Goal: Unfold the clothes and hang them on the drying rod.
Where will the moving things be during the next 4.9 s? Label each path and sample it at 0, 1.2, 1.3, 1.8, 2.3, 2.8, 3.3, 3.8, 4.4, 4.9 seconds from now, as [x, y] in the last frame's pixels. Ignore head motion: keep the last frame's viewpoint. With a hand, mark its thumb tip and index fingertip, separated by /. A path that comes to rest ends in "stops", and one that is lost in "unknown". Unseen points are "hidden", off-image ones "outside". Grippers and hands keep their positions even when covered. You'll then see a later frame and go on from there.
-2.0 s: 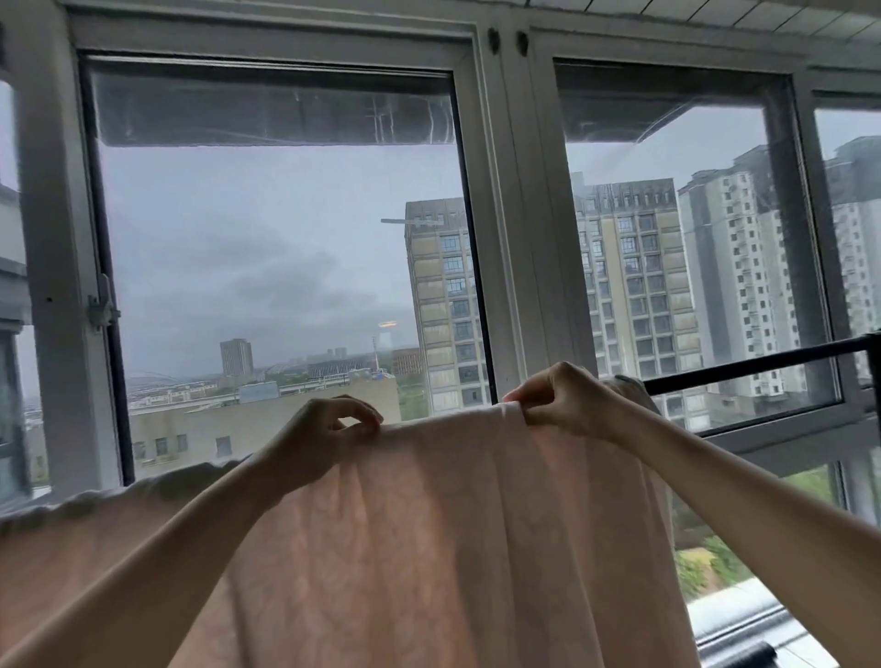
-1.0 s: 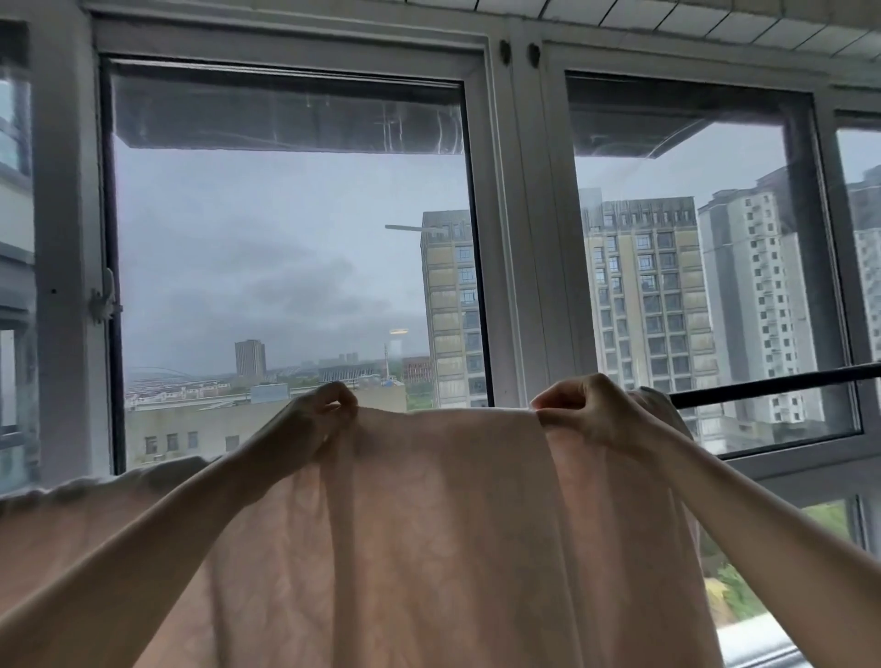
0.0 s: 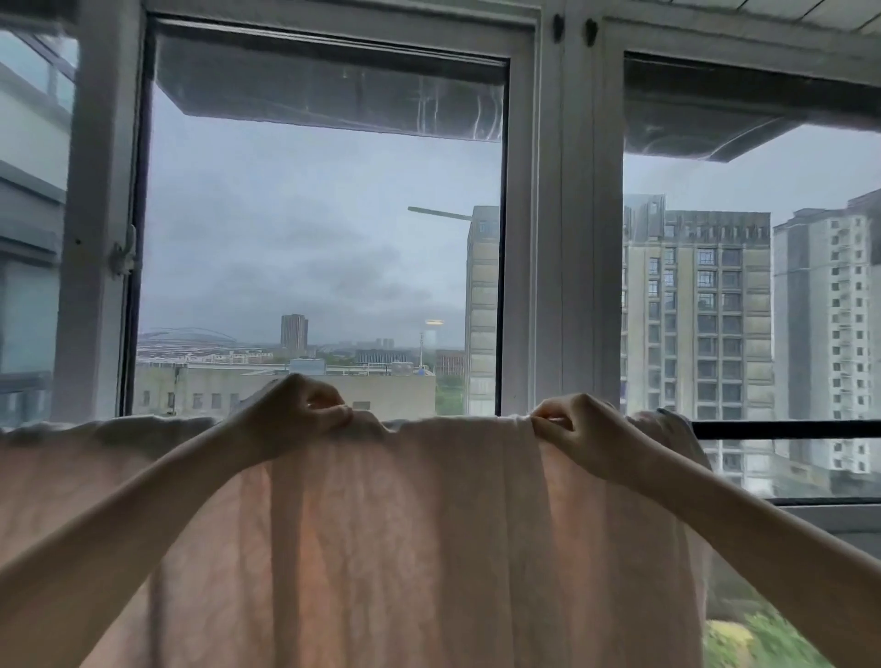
pale pink patterned sheet with navy trim: [392, 551] [437, 545] [444, 539] [438, 541] [450, 529] [431, 538] [449, 538] [425, 549] [417, 555] [412, 560]
left hand: [353, 412]/[346, 427] [473, 432]/[463, 427] [468, 427]/[457, 428] [378, 424]/[359, 425] [497, 421]/[494, 420] [417, 406]/[410, 409] [475, 426]/[469, 423] [383, 415]/[397, 413] [439, 420]/[442, 422] [406, 410]/[405, 405]
right hand: [523, 424]/[523, 425] [587, 412]/[585, 419] [595, 415]/[589, 422] [595, 410]/[591, 411] [592, 415]/[574, 423] [578, 418]/[570, 421] [593, 421]/[590, 415] [582, 415]/[581, 418] [584, 414]/[579, 413] [593, 408]/[588, 409]

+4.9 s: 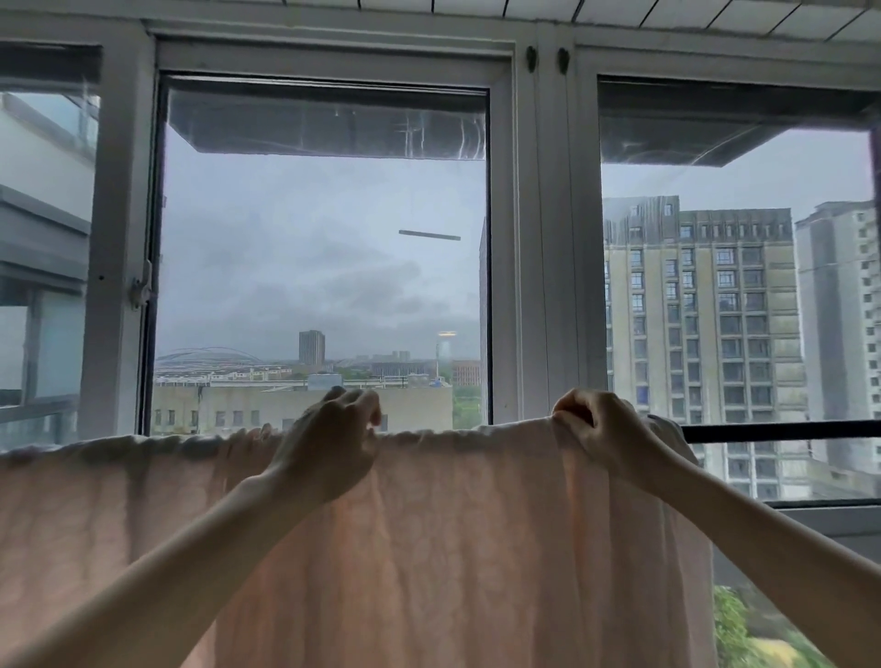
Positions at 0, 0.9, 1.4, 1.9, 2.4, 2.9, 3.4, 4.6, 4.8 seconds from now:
pale pink patterned sheet with navy trim: [385, 558] [433, 562] [463, 545] [499, 541] [579, 548] [614, 539] [634, 539] [681, 534] [690, 535]
left hand: [380, 423]/[380, 418] [389, 433]/[393, 435] [500, 438]/[497, 433] [475, 423]/[477, 433] [654, 419]/[647, 416] [624, 423]/[627, 431] [605, 424]/[616, 435] [634, 414]/[637, 421] [700, 415]/[694, 424]
right hand: [555, 416]/[552, 417] [632, 416]/[619, 420] [643, 428]/[648, 438] [659, 426]/[654, 432] [696, 432]/[685, 426] [719, 413]/[723, 419] [769, 411]/[766, 416] [838, 426]/[823, 403] [777, 423]/[760, 410]

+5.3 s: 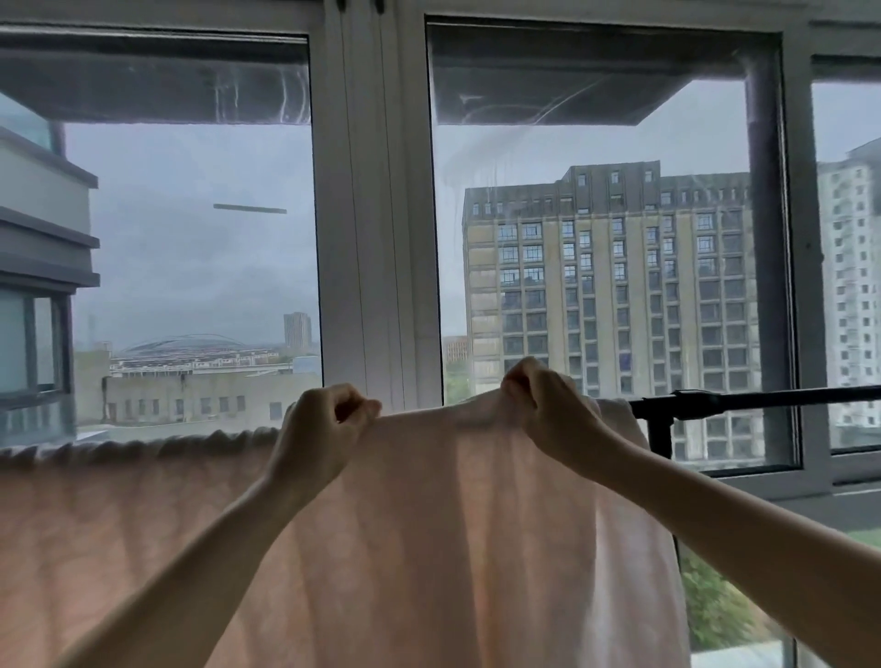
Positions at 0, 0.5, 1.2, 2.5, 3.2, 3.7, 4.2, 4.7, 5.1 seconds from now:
pale pink patterned sheet with navy trim: [344, 551] [351, 554] [360, 547] [402, 552] [498, 584] [488, 582] [493, 566] [535, 550] [547, 551]
left hand: [379, 404]/[376, 418] [395, 424]/[394, 415] [376, 404]/[383, 412] [492, 404]/[478, 421] [497, 427]/[501, 432] [530, 431]/[527, 433] [545, 404]/[544, 399] [559, 399]/[557, 394] [572, 389]/[580, 387]
right hand: [507, 380]/[505, 388] [596, 372]/[595, 377] [528, 389]/[524, 393] [585, 400]/[575, 400] [641, 412]/[630, 419] [658, 396]/[647, 387] [640, 382]/[622, 385] [705, 369]/[684, 366] [661, 386]/[648, 388]

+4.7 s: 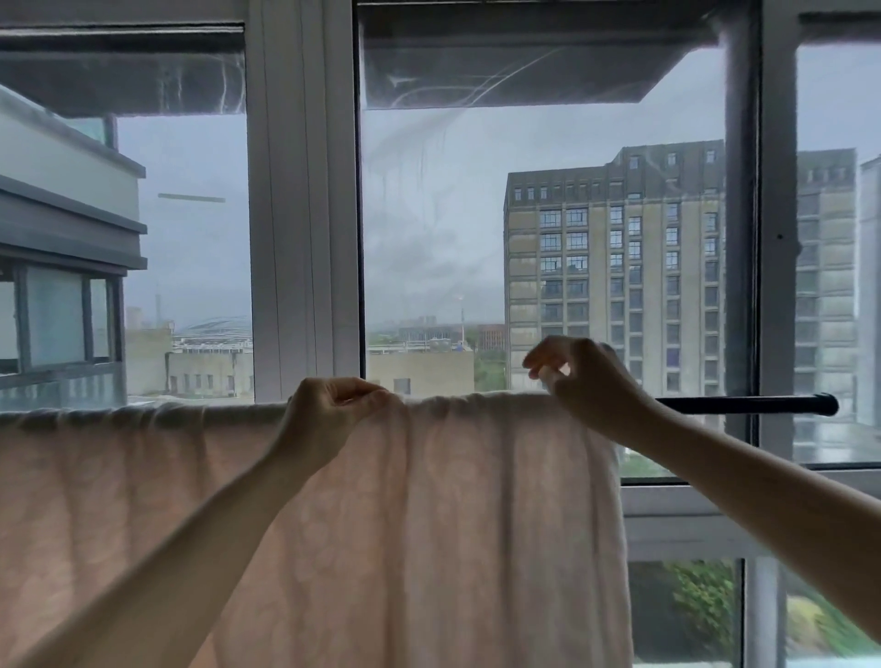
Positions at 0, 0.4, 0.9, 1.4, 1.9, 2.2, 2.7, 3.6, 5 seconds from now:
pale pink patterned sheet with navy trim: [317, 544] [321, 546] [366, 544] [372, 546] [389, 551] [417, 538] [419, 548] [405, 542] [580, 579]
left hand: [384, 395]/[386, 390] [394, 386]/[400, 384] [433, 382]/[435, 380] [429, 394]/[433, 388] [443, 374]/[448, 383] [468, 354]/[474, 358] [445, 392]/[452, 383] [408, 391]/[418, 396] [761, 437]/[760, 431]
right hand: [545, 371]/[523, 367] [499, 387]/[486, 389] [596, 348]/[586, 348] [536, 392]/[532, 389] [552, 412]/[554, 396] [612, 373]/[610, 367] [663, 396]/[659, 397] [598, 386]/[593, 386] [742, 407]/[739, 399]

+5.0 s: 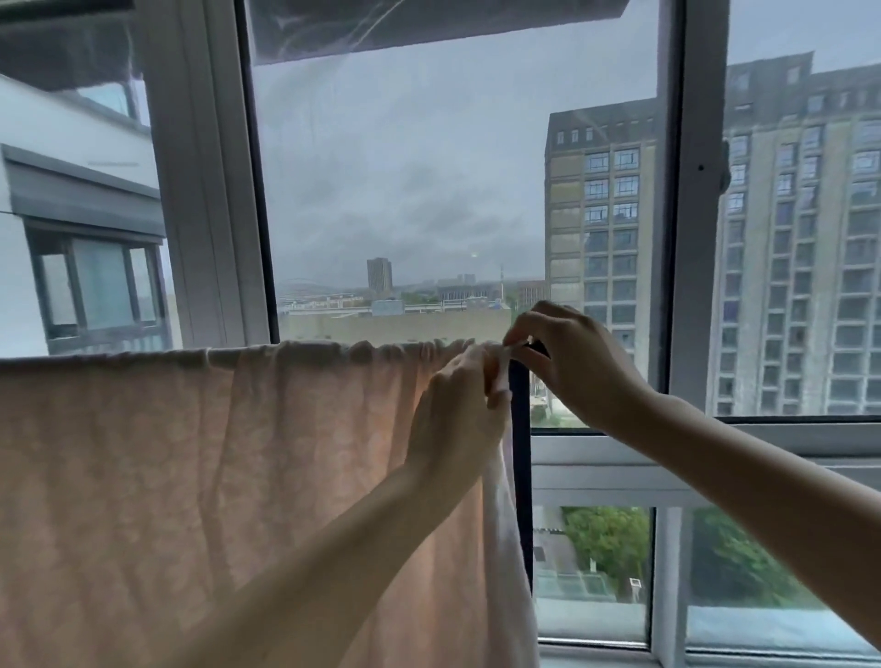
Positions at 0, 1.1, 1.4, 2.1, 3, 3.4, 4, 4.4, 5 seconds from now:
pale pink patterned sheet with navy trim: [268, 503] [304, 506] [357, 535] [423, 571] [418, 593] [395, 602] [365, 606] [374, 599] [362, 597]
left hand: [513, 380]/[504, 374] [476, 299]/[474, 323] [581, 341]/[541, 341] [552, 338]/[544, 335] [534, 564]/[541, 608] outside [487, 644]/[443, 643] outside outside
right hand: [506, 351]/[507, 344] [496, 306]/[518, 307] [542, 331]/[565, 327] [578, 329]/[597, 329] [572, 516]/[577, 513] [565, 632]/[543, 606] [557, 607]/[576, 632] [565, 631]/[607, 663] outside

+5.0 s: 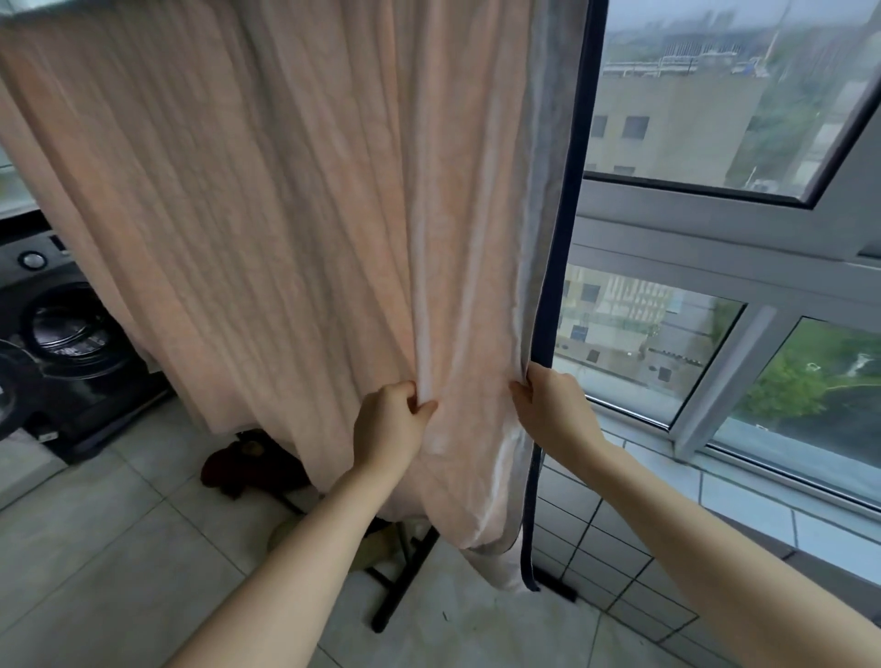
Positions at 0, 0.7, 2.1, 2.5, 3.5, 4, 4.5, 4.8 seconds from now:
pale pink patterned sheet with navy trim: [324, 248] [307, 238] [327, 242] [322, 235] [252, 184] [266, 146] [249, 132] [238, 115]
left hand: [439, 398]/[432, 409] [419, 360]/[422, 388] [329, 340]/[312, 367] [333, 330]/[321, 357] outside outside outside outside
right hand: [518, 382]/[532, 401] [464, 344]/[480, 368] [529, 353]/[529, 379] [516, 358]/[528, 378] outside outside outside outside

